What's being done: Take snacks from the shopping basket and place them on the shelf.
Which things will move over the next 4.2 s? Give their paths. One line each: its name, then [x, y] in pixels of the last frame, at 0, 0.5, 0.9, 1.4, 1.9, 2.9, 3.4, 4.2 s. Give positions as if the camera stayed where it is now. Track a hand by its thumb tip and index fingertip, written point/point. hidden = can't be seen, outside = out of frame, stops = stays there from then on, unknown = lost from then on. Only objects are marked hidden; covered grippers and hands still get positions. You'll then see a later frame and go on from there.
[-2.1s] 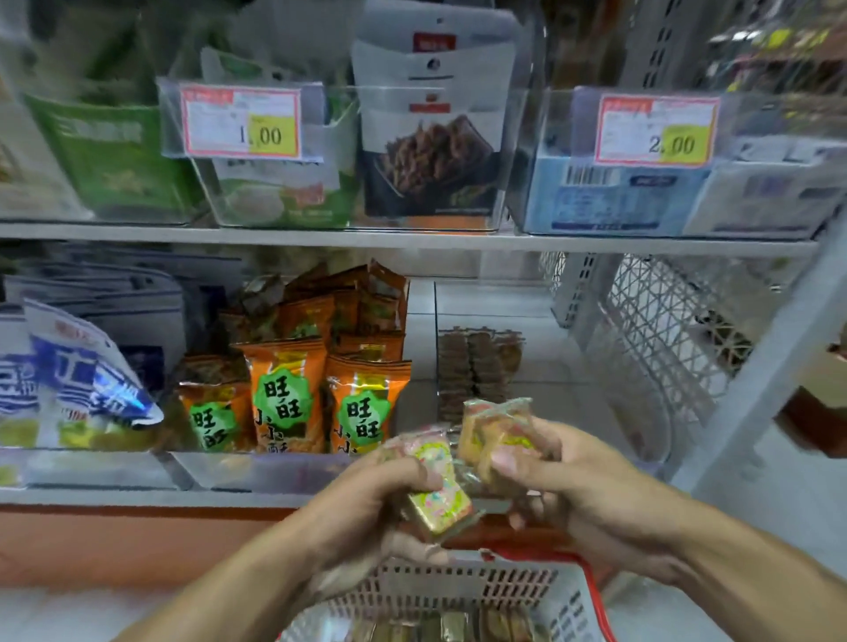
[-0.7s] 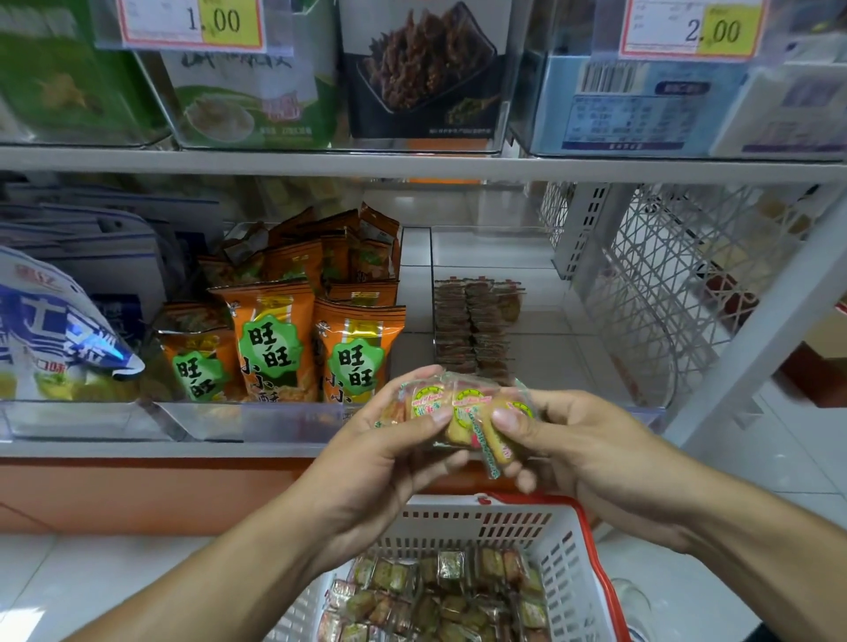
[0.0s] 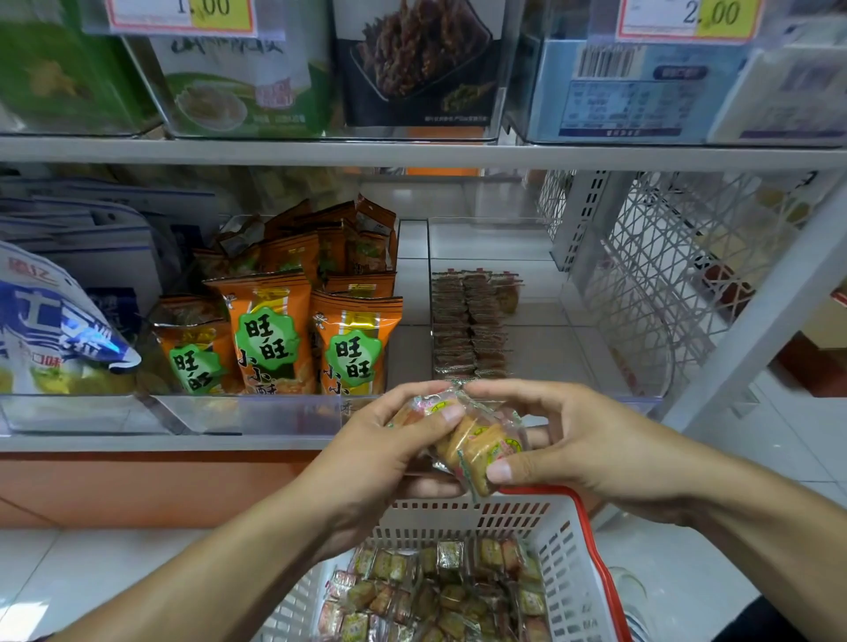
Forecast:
small stack of wrapped yellow snacks: [482, 445] [467, 434] [478, 413] [528, 306] [523, 313] hidden hidden hidden
small stack of wrapped yellow snacks: [421, 417] [417, 419] [421, 401] [447, 367] [462, 364] [447, 366] [456, 389] [430, 359]
left hand: [464, 415]/[464, 390] [432, 371]/[480, 405] [420, 365]/[431, 368] [463, 374]/[466, 340] [486, 379]/[490, 343] [474, 429]/[471, 344] [443, 417]/[431, 345] [398, 360]/[392, 361]
right hand: [491, 488]/[460, 399] [462, 469]/[444, 379] [468, 452]/[459, 379] [515, 332]/[513, 311] [515, 328]/[528, 302] [471, 366]/[457, 326] [482, 385]/[457, 366] [429, 371]/[404, 378]

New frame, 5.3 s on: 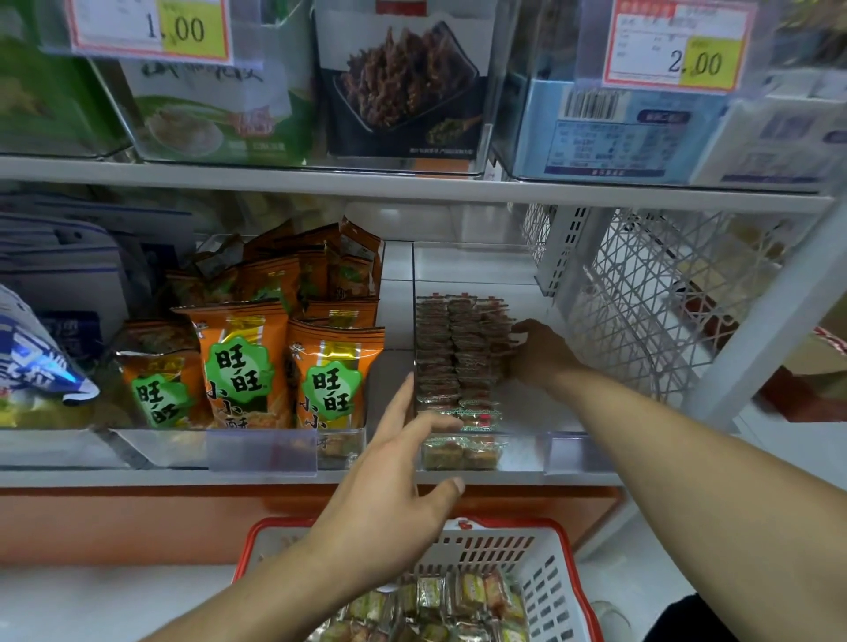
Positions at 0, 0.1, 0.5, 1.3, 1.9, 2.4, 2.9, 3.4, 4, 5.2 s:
small stack of wrapped yellow snacks: hidden hidden hidden hidden hidden outside [479, 526] [480, 439] [487, 429] [472, 413]
bunch of wrapped yellow snacks: hidden hidden hidden hidden hidden outside [418, 559] [414, 488] [407, 471] [420, 493]
left hand: [465, 477]/[470, 424] [464, 481]/[470, 429] [450, 477]/[457, 443] outside outside outside [435, 542]/[445, 540] [427, 442]/[462, 443] [440, 440]/[446, 442] [451, 446]/[464, 431]
right hand: [509, 368]/[512, 334] [507, 371]/[512, 330] [519, 328]/[505, 294] outside outside outside [467, 571]/[439, 508] [471, 457]/[462, 411] [476, 453]/[470, 409] [478, 412]/[459, 418]

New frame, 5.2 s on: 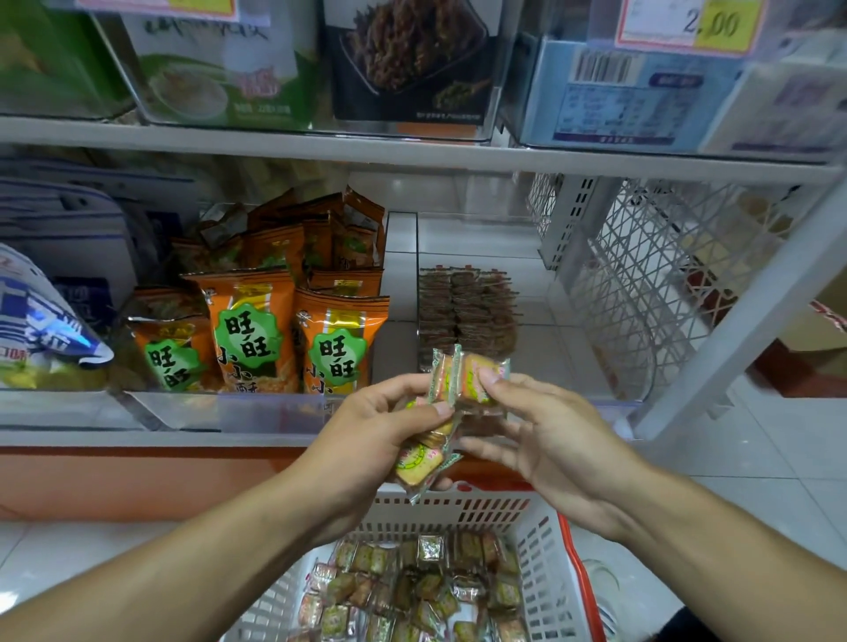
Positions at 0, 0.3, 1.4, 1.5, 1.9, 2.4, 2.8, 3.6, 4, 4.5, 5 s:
small stack of wrapped yellow snacks: [474, 380] [517, 316] hidden hidden hidden hidden hidden hidden hidden hidden hidden
bunch of wrapped yellow snacks: [423, 453] [435, 439] [430, 408] [435, 410] [431, 408] [419, 423] [422, 432] [474, 354] [518, 355] [514, 355] hidden
left hand: [453, 410]/[466, 396] [469, 407]/[443, 355] [482, 423]/[452, 337] [487, 433]/[455, 338] [385, 321]/[419, 347] [354, 327]/[400, 329] [360, 330]/[411, 338] [408, 343]/[443, 372] [477, 418]/[433, 336] [479, 446]/[461, 361] [406, 613]/[405, 578]
right hand: [479, 379]/[462, 384] [512, 322]/[518, 308] [449, 399]/[436, 394] [460, 407]/[435, 392] [467, 394]/[438, 389] [424, 470]/[430, 396] [406, 485]/[414, 405] [478, 390]/[469, 335] [514, 374]/[518, 334] [514, 380]/[511, 326] [438, 558]/[426, 543]

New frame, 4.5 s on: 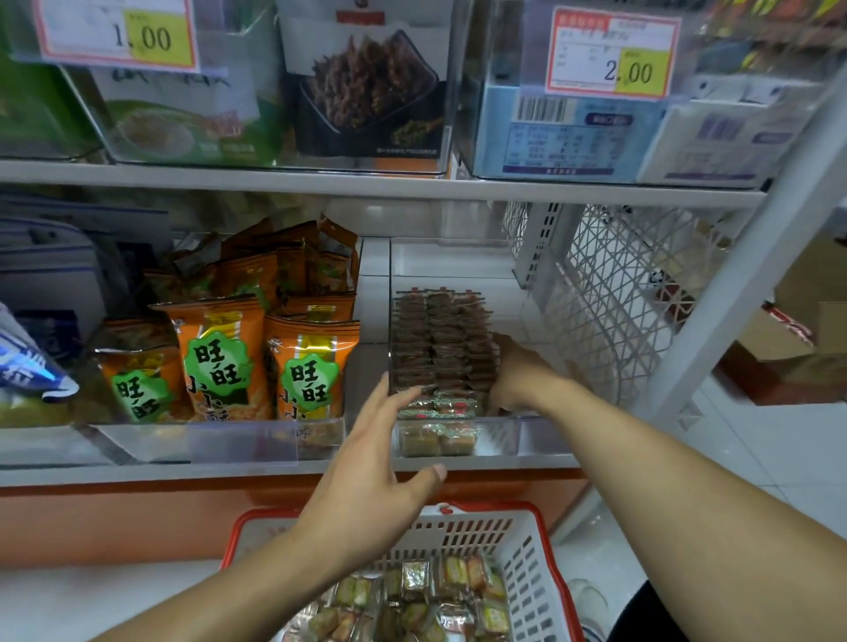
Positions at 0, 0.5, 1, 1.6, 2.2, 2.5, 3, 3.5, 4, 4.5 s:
handful of wrapped yellow snacks: hidden hidden hidden outside outside [394, 637] [346, 504] [374, 443] [382, 462] [377, 446]
left hand: [450, 466]/[429, 381] outside/[385, 608] outside outside outside outside [383, 483]/[392, 463] [378, 395]/[424, 414] [385, 407]/[415, 410] [385, 405]/[387, 399]
right hand: [490, 398]/[485, 345] [416, 584]/[404, 569] outside outside outside outside/[394, 621] [407, 478]/[411, 395] [366, 479]/[367, 384] [391, 470]/[383, 403] [398, 474]/[396, 431]

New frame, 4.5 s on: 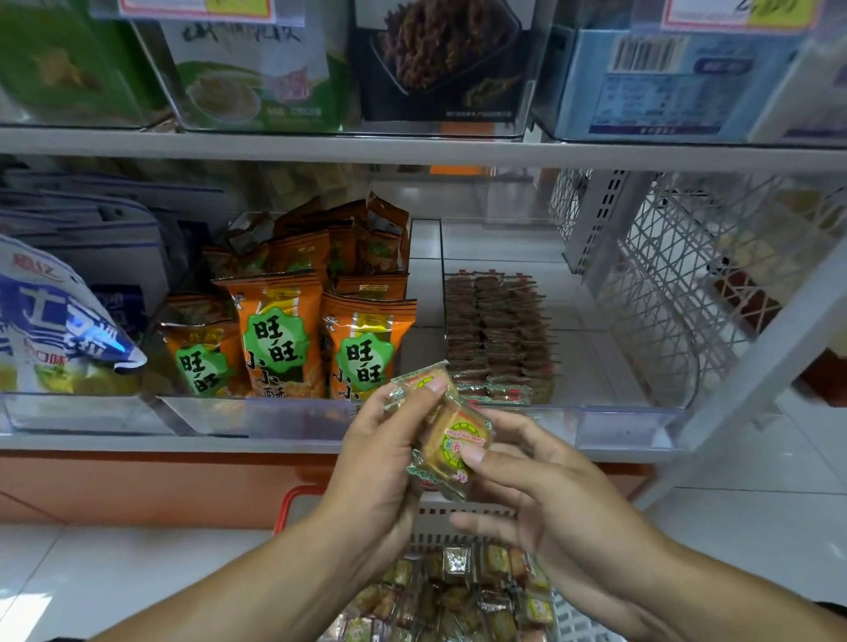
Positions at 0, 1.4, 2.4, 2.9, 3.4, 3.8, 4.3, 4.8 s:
wrapped yellow snack packet: hidden [517, 401] [555, 428] [594, 381] [561, 385] [548, 389] hidden hidden
pair of wrapped yellow snacks: hidden hidden [473, 428] [489, 444] [499, 430] [493, 433] [482, 424] [515, 371]
handful of wrapped yellow snacks: [439, 430] [449, 428] [455, 439] [477, 456] [484, 446] [478, 449] [467, 446] [455, 425]
left hand: [450, 388]/[446, 382] [484, 431]/[456, 400] [498, 439]/[479, 409] [519, 448]/[497, 416] [526, 442]/[501, 409] [521, 437]/[499, 409] [509, 424]/[495, 405] [450, 377]/[472, 373]
right hand: [465, 460]/[456, 416] [525, 408]/[489, 396] [570, 440]/[541, 389] [584, 375]/[581, 350] [566, 401]/[560, 371] [560, 403]/[546, 388] [505, 382]/[521, 348] [517, 397]/[488, 362]

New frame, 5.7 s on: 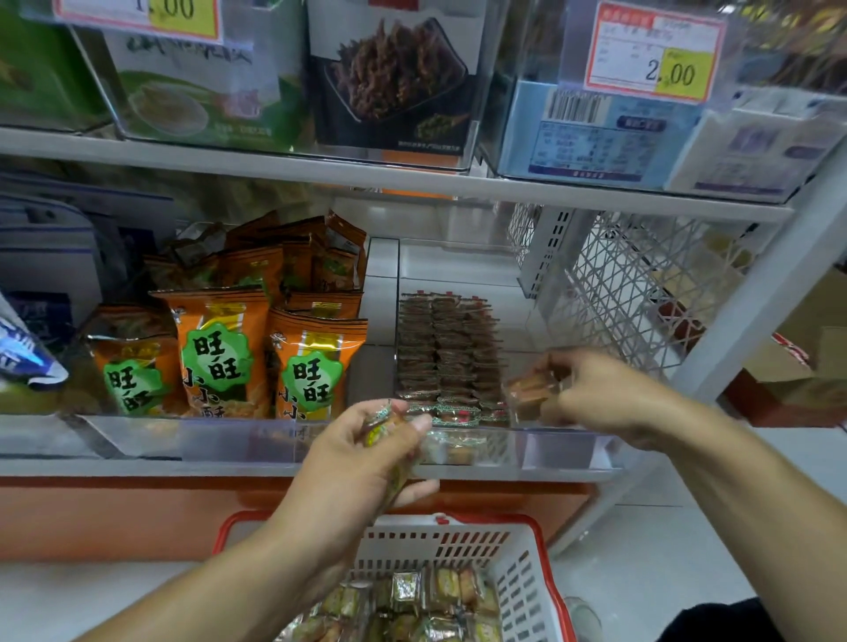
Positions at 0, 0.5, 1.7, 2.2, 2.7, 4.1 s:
pair of wrapped yellow snacks: [529, 396] [499, 431] [493, 436] [501, 447] hidden hidden
handful of wrapped yellow snacks: [389, 447] [398, 453] [400, 470] [393, 462] [382, 440] [404, 473]
left hand: [428, 424]/[418, 411] [436, 439]/[423, 422] [421, 422]/[423, 423] [387, 410]/[416, 421] [360, 389]/[384, 370] [347, 380]/[426, 441]
right hand: [537, 424]/[523, 394] [511, 424]/[503, 418] [492, 412]/[504, 418] [497, 371]/[521, 395] [385, 468]/[410, 430] [398, 504]/[389, 431]

